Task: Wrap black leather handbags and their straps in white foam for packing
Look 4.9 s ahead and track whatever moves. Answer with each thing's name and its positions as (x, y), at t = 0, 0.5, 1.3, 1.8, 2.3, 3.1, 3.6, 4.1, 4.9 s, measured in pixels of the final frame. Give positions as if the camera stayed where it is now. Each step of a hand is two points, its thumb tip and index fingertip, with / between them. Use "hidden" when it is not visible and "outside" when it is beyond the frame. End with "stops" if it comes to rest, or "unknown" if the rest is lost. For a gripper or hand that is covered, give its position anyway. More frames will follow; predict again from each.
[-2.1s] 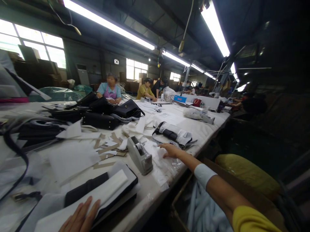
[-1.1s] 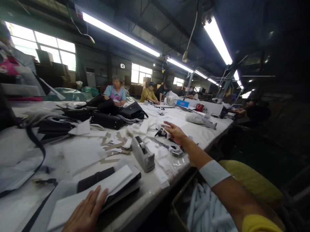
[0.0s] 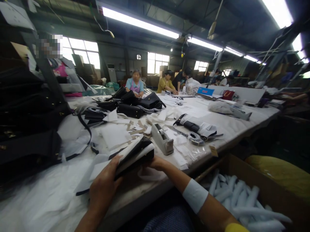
black handbag wrapped in white foam: (119, 162) (120, 165) (121, 177) stops
thin white foam strip: (148, 174) (148, 177) (150, 196) (150, 196) (146, 152) (146, 151) (143, 138) (144, 161) (148, 169)
left hand: (115, 174)/(119, 155) (120, 175)/(126, 158) (124, 189)/(133, 173) (138, 170)/(141, 163) (140, 174)/(145, 166) unknown
right hand: (140, 164)/(137, 156) (153, 188)/(145, 184) (147, 177)/(138, 170) (147, 178)/(138, 170) (152, 148)/(148, 140) (147, 147)/(146, 146) (145, 133)/(144, 135) (150, 170)/(151, 173) (139, 151)/(137, 153)

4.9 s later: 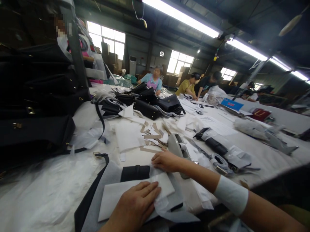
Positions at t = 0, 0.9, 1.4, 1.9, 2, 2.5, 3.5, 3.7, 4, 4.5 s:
thin white foam strip: (161, 193) (170, 198) (168, 198) (165, 191) (163, 185) (165, 190) outside outside outside outside
left hand: (152, 200)/(162, 189) (157, 201)/(162, 190) (157, 201)/(162, 190) (156, 202)/(160, 187) (156, 202)/(161, 187) (157, 207)/(162, 196) (159, 216)/(161, 192) (158, 214)/(162, 194) stops
right hand: (154, 166)/(151, 167) (154, 172)/(152, 171) (157, 178)/(153, 178) outside/(161, 197) outside/(161, 202) (173, 220)/(164, 206) outside outside outside (193, 208)/(182, 202)

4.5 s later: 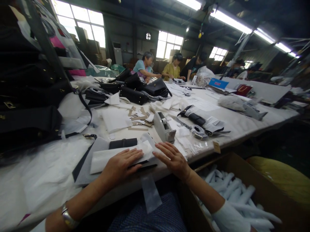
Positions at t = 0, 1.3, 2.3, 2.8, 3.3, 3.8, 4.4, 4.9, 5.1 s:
thin white foam strip: (151, 191) (150, 172) (147, 166) (146, 164) (147, 166) (147, 166) (151, 191) (151, 198) (153, 201)
left hand: (139, 165)/(143, 154) (140, 167)/(144, 156) (137, 164)/(142, 154) (138, 163)/(141, 154) (136, 163)/(143, 153) (136, 162)/(144, 154) (138, 168)/(146, 161) stops
right hand: (165, 157)/(155, 153) (159, 167)/(147, 162) (143, 163)/(144, 158) (146, 159)/(145, 158) (149, 158)/(146, 160) (150, 159)/(146, 159) (158, 182)/(148, 178) (155, 190)/(147, 189) (155, 194)/(148, 193)

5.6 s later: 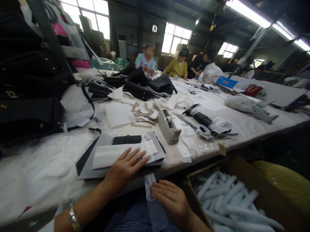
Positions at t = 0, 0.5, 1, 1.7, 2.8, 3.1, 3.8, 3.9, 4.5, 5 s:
thin white foam strip: (154, 200) (152, 199) (151, 160) (147, 150) (149, 147) (150, 150) stops
piece of clear tape: hidden hidden hidden hidden hidden hidden (173, 122) (175, 120) (178, 137) (164, 149)
left hand: (139, 165)/(149, 158) (138, 164)/(149, 159) (138, 164)/(145, 157) (137, 163)/(146, 156) (133, 164)/(149, 155) (133, 165)/(149, 154) (135, 165)/(149, 155) stops
right hand: (158, 198)/(151, 196) (160, 198)/(151, 195) (153, 156)/(146, 157) (147, 152)/(149, 153) (148, 144)/(151, 145) (176, 124)/(175, 126) (176, 120)/(175, 123) (179, 118)/(177, 121) (178, 134)/(178, 137) (166, 150)/(165, 152)

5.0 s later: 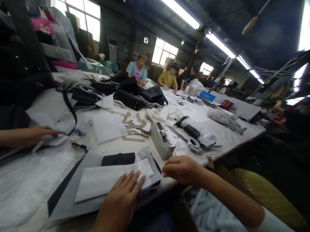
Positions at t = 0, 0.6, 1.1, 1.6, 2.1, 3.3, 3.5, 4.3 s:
black handbag wrapped in white foam: (110, 180) (110, 180) (110, 180) (110, 180) (110, 180) (123, 171) stops
thin white foam strip: (145, 170) (148, 180) (148, 178) (147, 177) (146, 177) (144, 152) (145, 150) (148, 155)
piece of clear tape: (162, 172) (137, 169) (138, 166) (139, 159) (137, 164) hidden hidden hidden
left hand: (131, 192)/(146, 177) (133, 190)/(144, 177) (134, 190)/(144, 177) (132, 190)/(144, 178) (130, 192)/(144, 176) (101, 196)/(116, 179) (101, 196)/(118, 180) (102, 205)/(118, 184)
right hand: (166, 174)/(163, 175) (138, 170)/(139, 167) (137, 166)/(140, 156) (135, 151)/(136, 147) (138, 166)/(134, 155) (152, 181)/(140, 165) (153, 180)/(142, 163) (123, 186)/(119, 177)

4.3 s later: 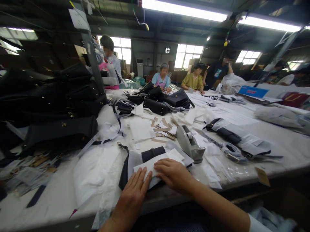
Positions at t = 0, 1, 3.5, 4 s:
thin white foam strip: hidden hidden (212, 145) (216, 133)
right hand: (155, 175)/(151, 167) (152, 174)/(146, 162) (214, 143)/(213, 142) (229, 130)/(228, 130)

